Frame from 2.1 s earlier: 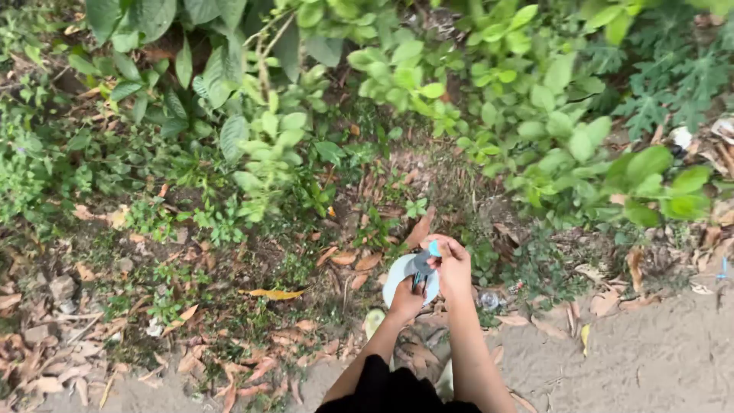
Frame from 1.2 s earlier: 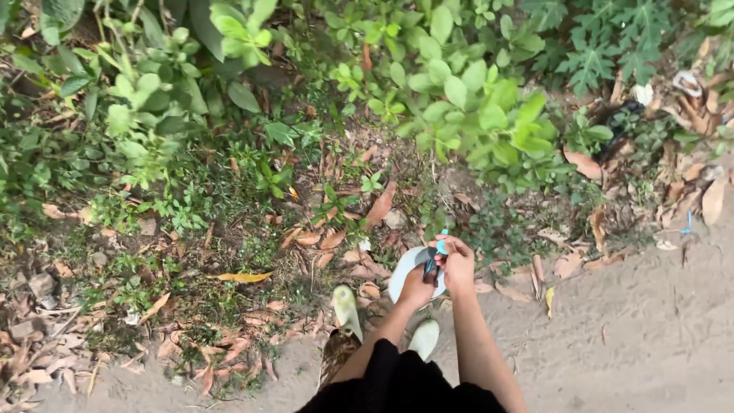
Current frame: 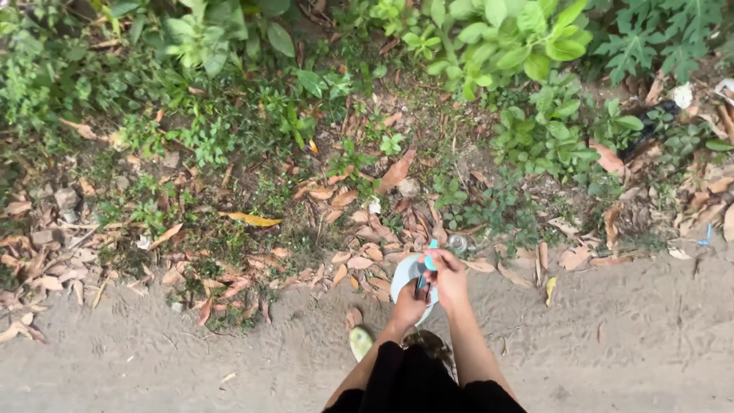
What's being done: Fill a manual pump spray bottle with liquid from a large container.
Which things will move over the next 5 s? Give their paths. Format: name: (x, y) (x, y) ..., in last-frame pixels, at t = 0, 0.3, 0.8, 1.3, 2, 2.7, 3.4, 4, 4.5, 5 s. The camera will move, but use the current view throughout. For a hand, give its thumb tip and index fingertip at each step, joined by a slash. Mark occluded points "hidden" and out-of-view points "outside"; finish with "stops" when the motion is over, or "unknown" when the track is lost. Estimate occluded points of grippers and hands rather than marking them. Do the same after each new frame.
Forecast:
white pump spray bottle with grey and turquoise top: (416, 281) (392, 302) (372, 330) (398, 351) (454, 367) (529, 285) (590, 202) (645, 195) (673, 174) (683, 178)
left hand: (424, 288)/(428, 285) (410, 304)/(412, 307) (376, 322)/(388, 336) (396, 343)/(408, 353) (451, 357)/(461, 348) (529, 271)/(544, 280) (591, 189)/(601, 201) (655, 183)/(653, 188) (669, 172)/(670, 174) (670, 189)/(669, 189)
right hand: (434, 254)/(427, 252) (421, 275)/(413, 273) (392, 317)/(385, 314) (412, 336)/(405, 332) (454, 346)/(446, 348) (561, 254)/(549, 252) (619, 160)/(607, 161) (653, 149)/(643, 153) (684, 107)/(670, 114) (707, 109)/(693, 114)

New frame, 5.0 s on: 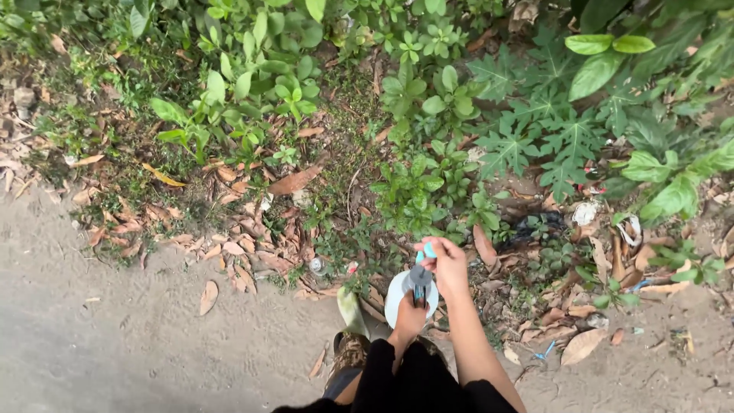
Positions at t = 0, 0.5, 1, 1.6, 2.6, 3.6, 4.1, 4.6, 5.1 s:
white pump spray bottle with grey and turquoise top: (413, 293) (425, 288) (410, 233) (401, 230) (409, 197) (418, 210) (440, 234) (452, 305) (426, 329)
left hand: (421, 297)/(422, 296) (431, 290)/(435, 292) (425, 238)/(425, 237) (422, 223)/(422, 230) (412, 193)/(422, 206) (416, 206)/(429, 217) (437, 239)/(444, 249) (465, 307)/(465, 309) (445, 331)/(444, 331)
right hand: (435, 240)/(425, 240) (446, 234)/(437, 232) (434, 198)/(425, 199) (432, 181)/(422, 183) (430, 160)/(420, 161) (440, 172)/(430, 173) (471, 216)/(463, 213) (482, 270)/(476, 267) (461, 298)/(453, 294)

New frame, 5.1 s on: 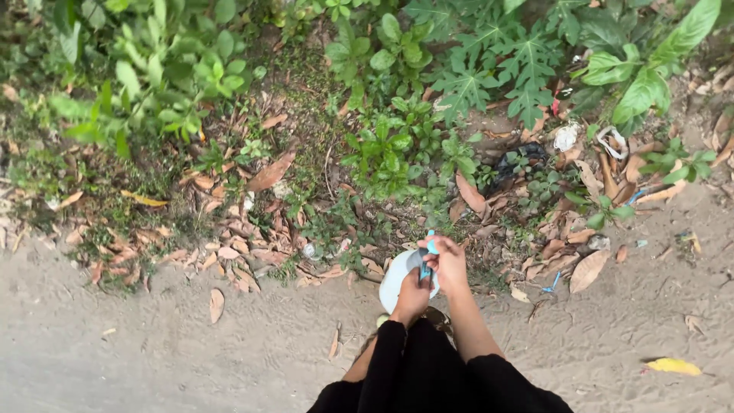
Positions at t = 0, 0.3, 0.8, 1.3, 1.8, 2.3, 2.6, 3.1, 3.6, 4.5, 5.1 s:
white pump spray bottle with grey and turquoise top: (409, 278) (410, 298) (452, 337) (559, 344) (599, 324) (613, 345) (624, 349) (664, 337) (554, 356) (483, 393) (410, 402)
left hand: (428, 276)/(429, 276) (421, 301)/(424, 303) (466, 341)/(466, 342) (573, 342)/(573, 349) (614, 325)/(612, 328) (636, 346)/(631, 350) (633, 352)/(628, 354) (667, 341)/(663, 346) (566, 354)/(566, 358) (506, 393)/(504, 394) (418, 396)/(421, 396)
right hand: (436, 239)/(428, 237) (437, 261)/(430, 259) (497, 313)/(489, 308) (592, 310)/(584, 304) (644, 291)/(632, 288) (659, 314)/(650, 309) (699, 322)/(686, 316) outside (599, 325)/(587, 321) (528, 365)/(519, 359) (408, 365)/(398, 367)

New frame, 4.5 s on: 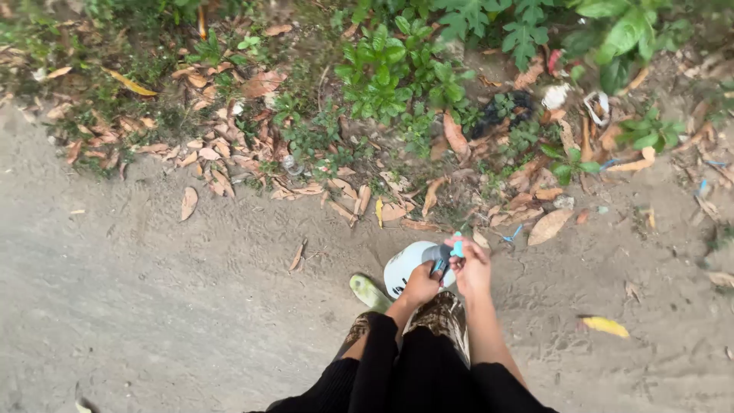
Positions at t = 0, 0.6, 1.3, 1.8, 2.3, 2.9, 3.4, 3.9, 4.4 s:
white pump spray bottle with grey and turquoise top: (420, 267) (351, 265) (299, 255) (298, 242) (302, 245) (301, 244) (297, 246) (271, 243) (252, 215)
left hand: (441, 271)/(439, 274) (360, 262)/(363, 264) (313, 250)/(318, 254) (309, 238)/(314, 241) (312, 236)/(316, 240) (312, 236)/(316, 241) (310, 234)/(315, 240) (281, 229)/(288, 233) (261, 207)/(268, 208)
right hand: (465, 243)/(459, 238) (356, 229)/(347, 230) (301, 203)/(293, 206) (295, 199)/(288, 202) (303, 202)/(295, 207) (304, 202)/(297, 204) (305, 196)/(297, 200) (254, 195)/(248, 200) (215, 175)/(211, 183)

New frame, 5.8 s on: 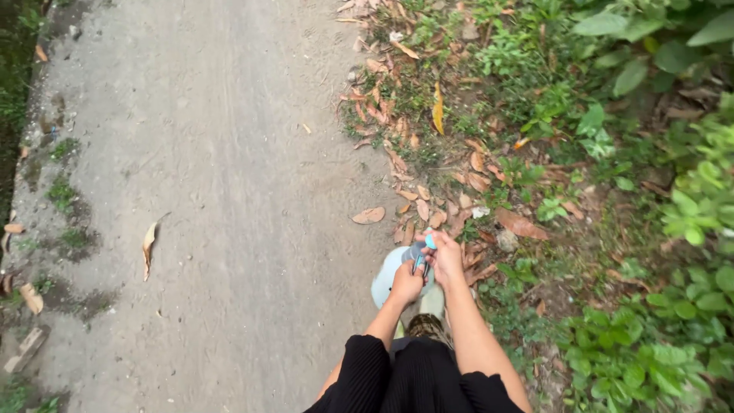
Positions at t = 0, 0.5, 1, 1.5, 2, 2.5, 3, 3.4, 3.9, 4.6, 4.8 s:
white pump spray bottle with grey and turquoise top: (404, 273) (408, 222) (420, 182) (408, 176) (389, 158) (356, 142) (341, 123) (364, 86) (377, 57) (415, 69) (418, 76)
left hand: (423, 265)/(424, 270) (421, 216)/(424, 220) (429, 184)/(430, 189) (418, 181)/(418, 186) (401, 160)/(402, 165) (374, 140)/(373, 145) (359, 121)/(359, 127) (374, 93)/(379, 95) (389, 39)/(393, 52) (388, 61)/(384, 73) (379, 57)/(374, 67)
right hand: (432, 234)/(427, 231) (431, 180)/(422, 181) (442, 140)/(434, 141) (436, 126)/(428, 126) (414, 127)/(407, 128) (388, 116)/(382, 114) (368, 91)/(362, 91) (386, 46)/(378, 47) (383, 57)/(392, 53) (427, 50)/(431, 62) (442, 58)/(441, 71)

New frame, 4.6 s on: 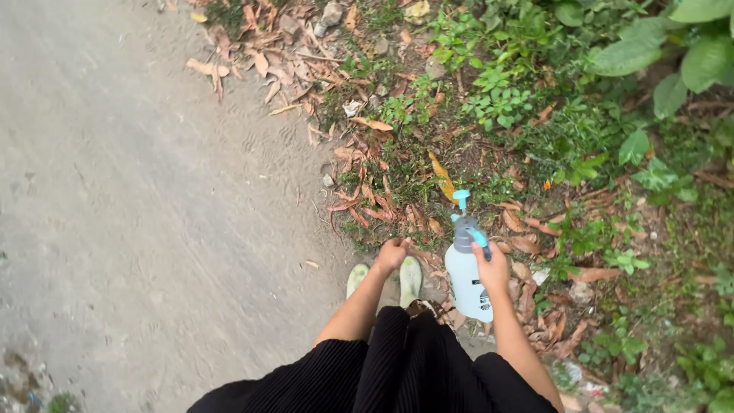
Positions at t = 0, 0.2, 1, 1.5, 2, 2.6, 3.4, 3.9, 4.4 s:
white pump spray bottle with grey and turquoise top: (469, 273) (477, 279) (474, 361) (480, 335) (472, 308) (325, 221) (248, 153) (204, 58) outside
left hand: (409, 238)/(407, 247) (395, 236)/(392, 245) (406, 270)/(399, 273) (513, 336)/(509, 342) (477, 288)/(479, 297) (349, 212)/(349, 218) (273, 151)/(277, 159) (221, 44)/(231, 50) outside
right hand: (474, 244)/(481, 249) (500, 252)/(502, 260) (498, 344)/(499, 347) (492, 356)/(504, 356) (509, 292)/(530, 271) (348, 176)/(364, 172) (257, 102)/(265, 98) outside outside

